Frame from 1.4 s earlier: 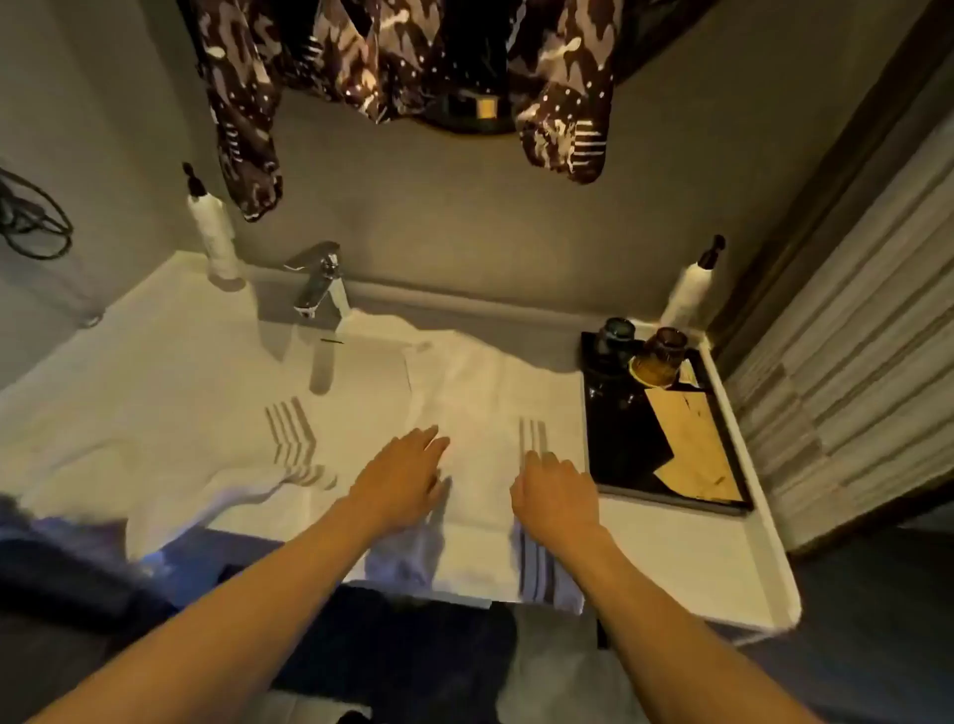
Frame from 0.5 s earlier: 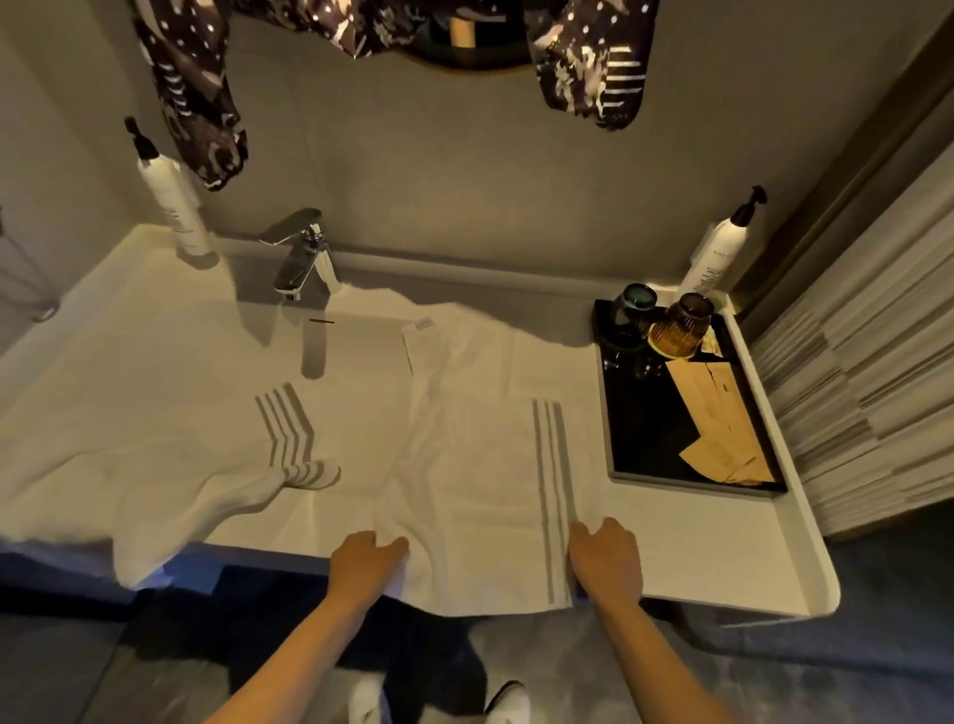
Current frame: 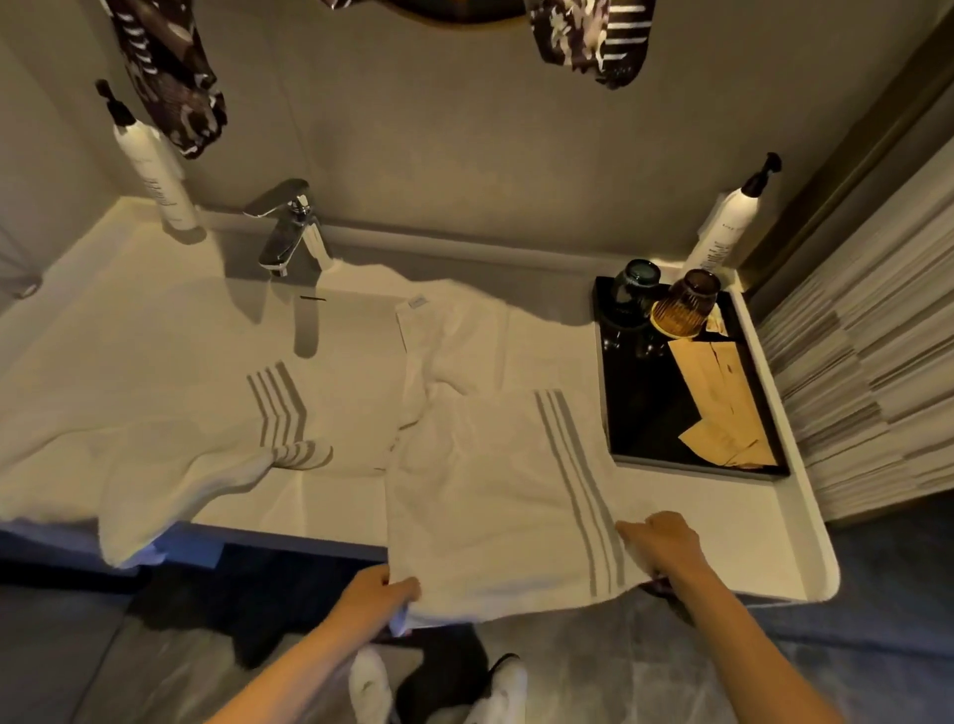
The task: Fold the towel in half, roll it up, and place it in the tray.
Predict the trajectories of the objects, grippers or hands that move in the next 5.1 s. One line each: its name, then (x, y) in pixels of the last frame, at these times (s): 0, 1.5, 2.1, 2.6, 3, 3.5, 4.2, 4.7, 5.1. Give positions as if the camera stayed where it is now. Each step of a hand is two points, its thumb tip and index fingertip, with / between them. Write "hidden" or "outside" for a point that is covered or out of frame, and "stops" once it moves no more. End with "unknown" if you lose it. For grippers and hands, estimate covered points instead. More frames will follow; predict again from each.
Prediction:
white hand towel with gray stripes: (499, 508) (518, 488) (511, 497) (472, 528) (471, 581) (467, 523) (471, 505) (454, 507) (475, 509)
left hand: (416, 599)/(407, 611) (460, 568)/(447, 609) (493, 565)/(482, 564) (371, 573)/(362, 575) (340, 633)/(363, 616) (336, 519)/(350, 505) (434, 524)/(432, 477) (368, 596)/(388, 545) (366, 528)/(373, 528)
right hand: (615, 528)/(634, 546) (632, 496)/(644, 514) (610, 490)/(609, 496) (584, 548)/(579, 560) (593, 628)/(593, 646) (594, 507)/(585, 514) (526, 508)/(532, 463) (555, 577)/(565, 539) (596, 543)/(601, 553)

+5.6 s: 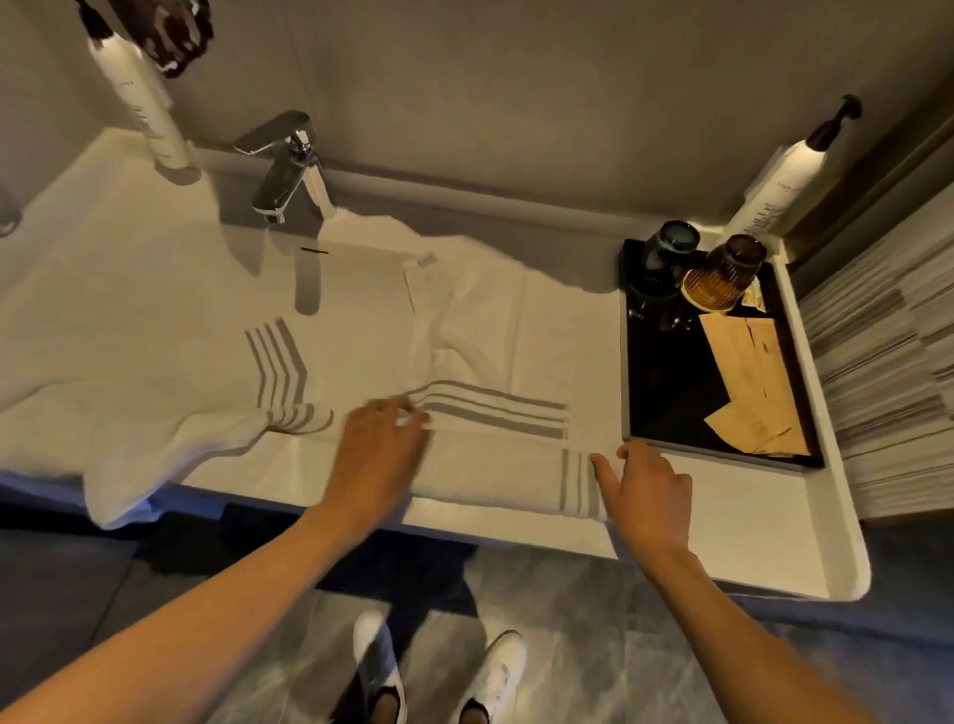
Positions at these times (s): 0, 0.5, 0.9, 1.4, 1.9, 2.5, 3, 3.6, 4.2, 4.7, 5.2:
white hand towel with gray stripes: (480, 470) (484, 476) (488, 476) (544, 489) (465, 491) (469, 482) (494, 486) (464, 465) (484, 471) (448, 467) (459, 460)
left hand: (413, 458)/(417, 431) (458, 517)/(455, 456) (459, 499)/(459, 449) (450, 515)/(460, 486) (434, 474)/(450, 462) (446, 494)/(446, 483) (456, 479)/(424, 462) (455, 468)/(440, 493) (487, 476)/(420, 458) (437, 473)/(446, 478) (451, 462)/(436, 477)
right hand: (601, 456)/(619, 462) (602, 468)/(638, 465) (583, 470)/(629, 476) (655, 457)/(675, 467) (447, 453)/(490, 430) (494, 497)/(499, 454) (533, 484)/(588, 454) (474, 474)/(496, 443) (513, 475)/(524, 458) (454, 480)/(444, 495) (457, 468)/(492, 458)

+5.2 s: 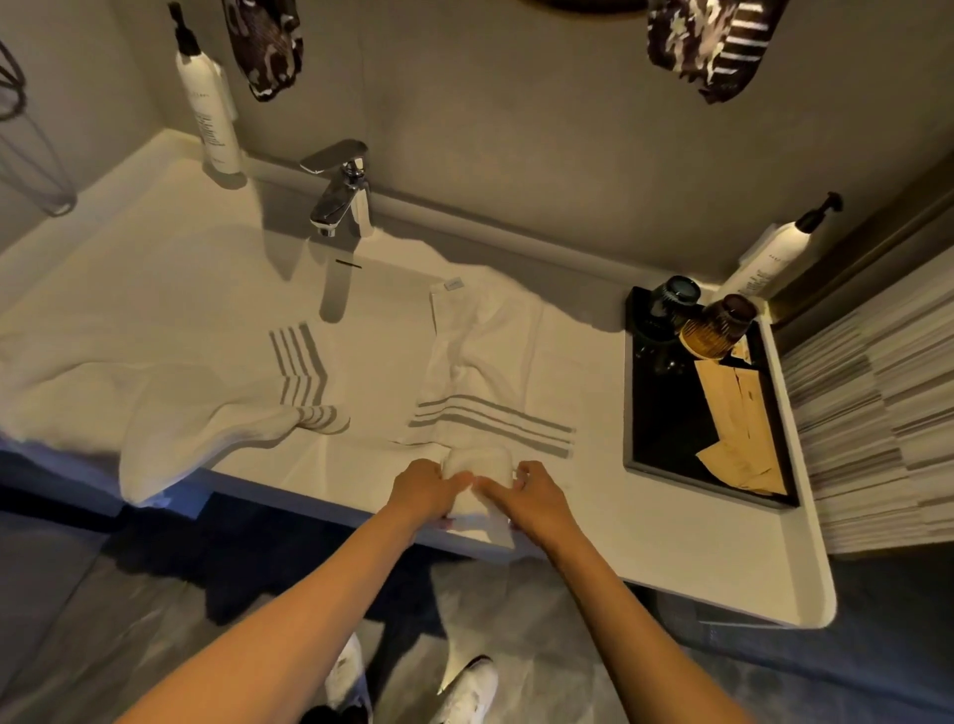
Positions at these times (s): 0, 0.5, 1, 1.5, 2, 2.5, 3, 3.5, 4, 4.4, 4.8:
white hand towel with gray stripes: (479, 470) (483, 470) (561, 439) (682, 386) (657, 335) (644, 334) (651, 341) (679, 342) (660, 335) stops
left hand: (472, 471)/(453, 485) (474, 508)/(470, 460) (564, 460)/(558, 420) (687, 404)/(682, 369) (684, 337)/(641, 327) (678, 341)/(633, 334) (687, 322)/(646, 325) (685, 347)/(665, 346) (673, 364)/(674, 338) (664, 372)/(672, 334) (664, 383)/(667, 342)
right hand: (480, 476)/(508, 471) (493, 511)/(497, 456) (570, 464)/(586, 446) (695, 404)/(697, 365) (682, 351)/(678, 333) (676, 331)/(664, 329) (682, 355)/(673, 337) (697, 338)/(710, 337) (678, 336)/(688, 341) (675, 339)/(700, 330) (674, 348)/(676, 328)

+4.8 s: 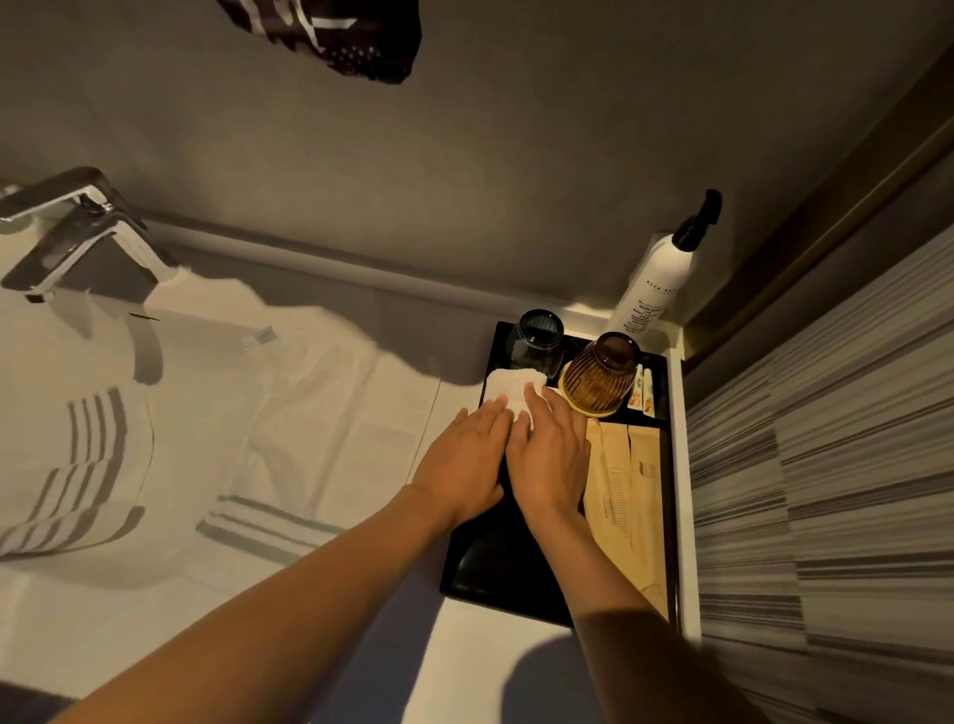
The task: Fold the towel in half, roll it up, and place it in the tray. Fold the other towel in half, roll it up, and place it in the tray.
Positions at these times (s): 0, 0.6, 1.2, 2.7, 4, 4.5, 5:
white hand towel with gray stripes: (298, 451) (298, 451) (298, 451) (269, 642) (286, 584) (290, 579) (306, 565)
left hand: (505, 466)/(515, 407) (490, 429)/(502, 392) (269, 480)/(269, 486) outside (149, 522)/(140, 525) (150, 531)/(159, 501) (205, 510)/(189, 500)
right hand: (524, 415)/(533, 383) (540, 407)/(551, 374) (361, 435)/(343, 443) outside (379, 561)/(396, 544) (390, 551)/(409, 511) (384, 531)/(413, 516)

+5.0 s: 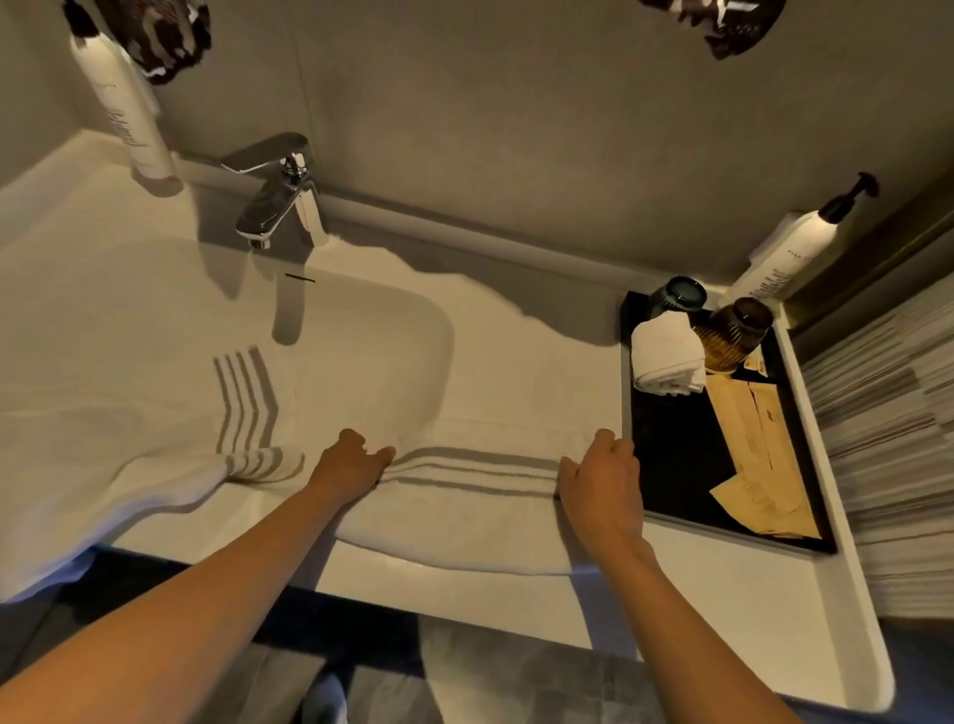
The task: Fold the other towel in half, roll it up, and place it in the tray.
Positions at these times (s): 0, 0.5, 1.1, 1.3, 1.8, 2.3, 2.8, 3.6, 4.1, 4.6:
white hand towel with gray stripes: (470, 503) (469, 511) (467, 569) (465, 571) (469, 579) (472, 573) (476, 538) (478, 534) (450, 519) (459, 524)
left hand: (394, 445)/(363, 441) (388, 480)/(371, 488) (347, 548)/(305, 529) (345, 568)/(313, 545) (307, 595)/(340, 534) (323, 595)/(332, 595) (341, 503)/(307, 541) (476, 555)/(482, 503) (345, 468)/(333, 477) (374, 451)/(361, 472)
right hand: (573, 460)/(593, 448) (569, 490)/(584, 500) (604, 573)/(613, 603) (589, 614)/(606, 629) (624, 606)/(611, 583) (615, 616)/(602, 613) (610, 553)/(610, 570) (504, 547)/(508, 498) (551, 545)/(566, 498) (559, 541)/(571, 499)

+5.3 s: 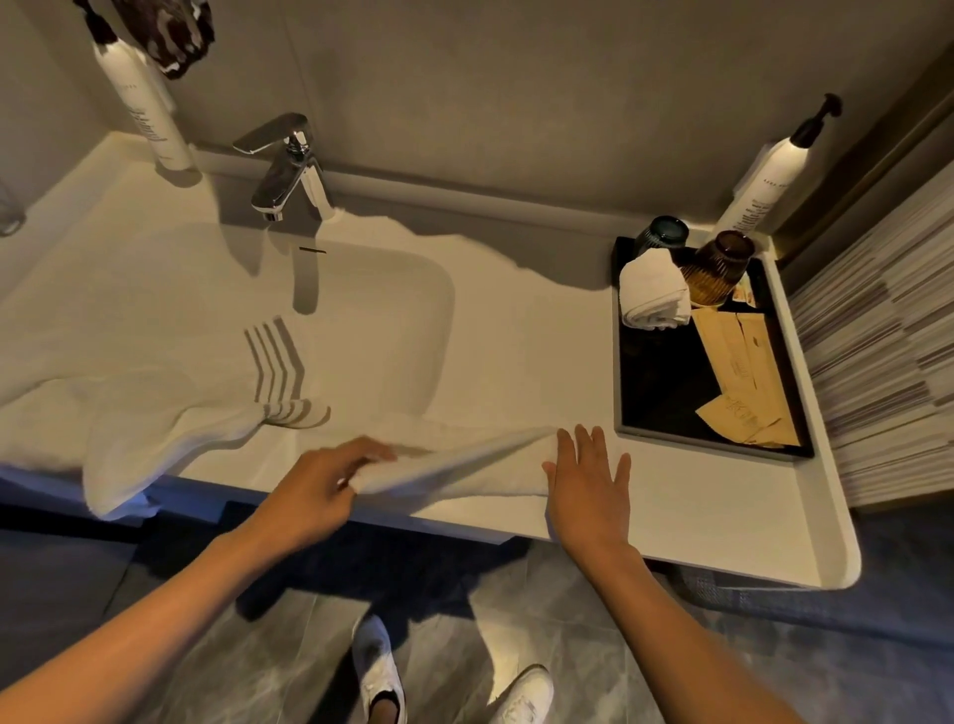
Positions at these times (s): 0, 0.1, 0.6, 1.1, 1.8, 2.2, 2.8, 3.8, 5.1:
white hand towel with gray stripes: (468, 464) (466, 469) (457, 458) (484, 459) (532, 469) (448, 466) (450, 455) (471, 452) (436, 457)
left hand: (352, 484)/(399, 464) (349, 504)/(378, 494) (355, 436)/(342, 453) (502, 503)/(499, 447) (440, 498)/(437, 458) (406, 458)/(434, 447) (430, 485)/(432, 442) (459, 463)/(430, 462) (419, 489)/(425, 488)
right hand: (555, 463)/(567, 426) (556, 465)/(564, 427) (554, 465)/(566, 427) (563, 453)/(612, 446) (611, 443)/(638, 439) (427, 430)/(448, 433) (463, 475)/(474, 431) (492, 452)/(520, 433) (454, 518)/(453, 493)

